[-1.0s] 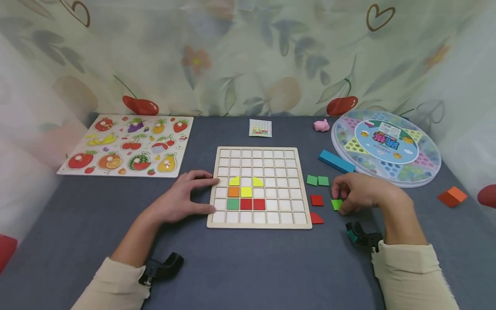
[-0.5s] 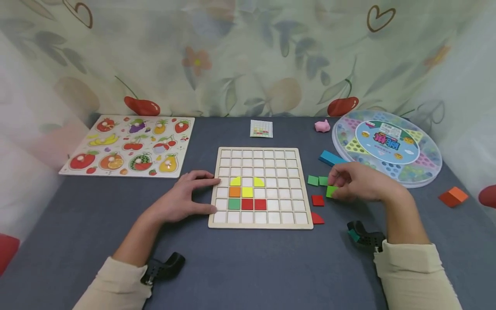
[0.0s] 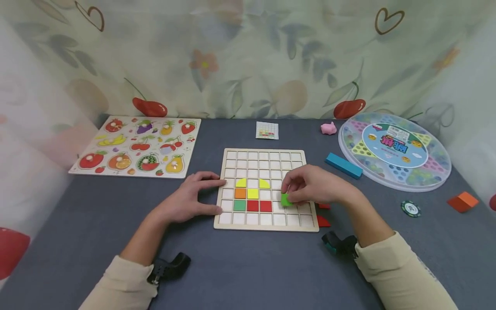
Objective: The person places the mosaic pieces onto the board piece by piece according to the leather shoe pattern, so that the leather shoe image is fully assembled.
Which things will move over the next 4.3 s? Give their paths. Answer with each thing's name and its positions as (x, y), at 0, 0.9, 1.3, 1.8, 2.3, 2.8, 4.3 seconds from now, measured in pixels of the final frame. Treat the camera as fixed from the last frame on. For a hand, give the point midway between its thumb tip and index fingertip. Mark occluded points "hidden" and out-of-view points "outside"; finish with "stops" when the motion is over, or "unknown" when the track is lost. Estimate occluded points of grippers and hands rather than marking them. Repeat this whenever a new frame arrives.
light green square tile: (287, 200) (279, 207) stops
green square tile: (319, 182) (319, 182) (319, 182) (319, 182) (319, 183) (311, 184) (292, 207)
right hand: (286, 195) (278, 207) (274, 207) (290, 198) (314, 182) (307, 183) (316, 180)

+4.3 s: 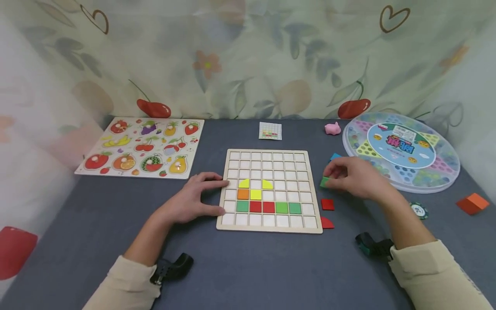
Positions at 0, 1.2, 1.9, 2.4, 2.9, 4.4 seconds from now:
green square tile: (325, 182) (268, 196) stops
red square tile: (328, 204) (328, 204) (326, 206) (315, 200) (282, 194) (281, 196)
red quarter-circle tile: (327, 223) (327, 223) (327, 223) (327, 223) (327, 223) (314, 203)
right hand: (319, 181) (299, 190) (319, 203) (311, 197) (280, 191) (310, 201)

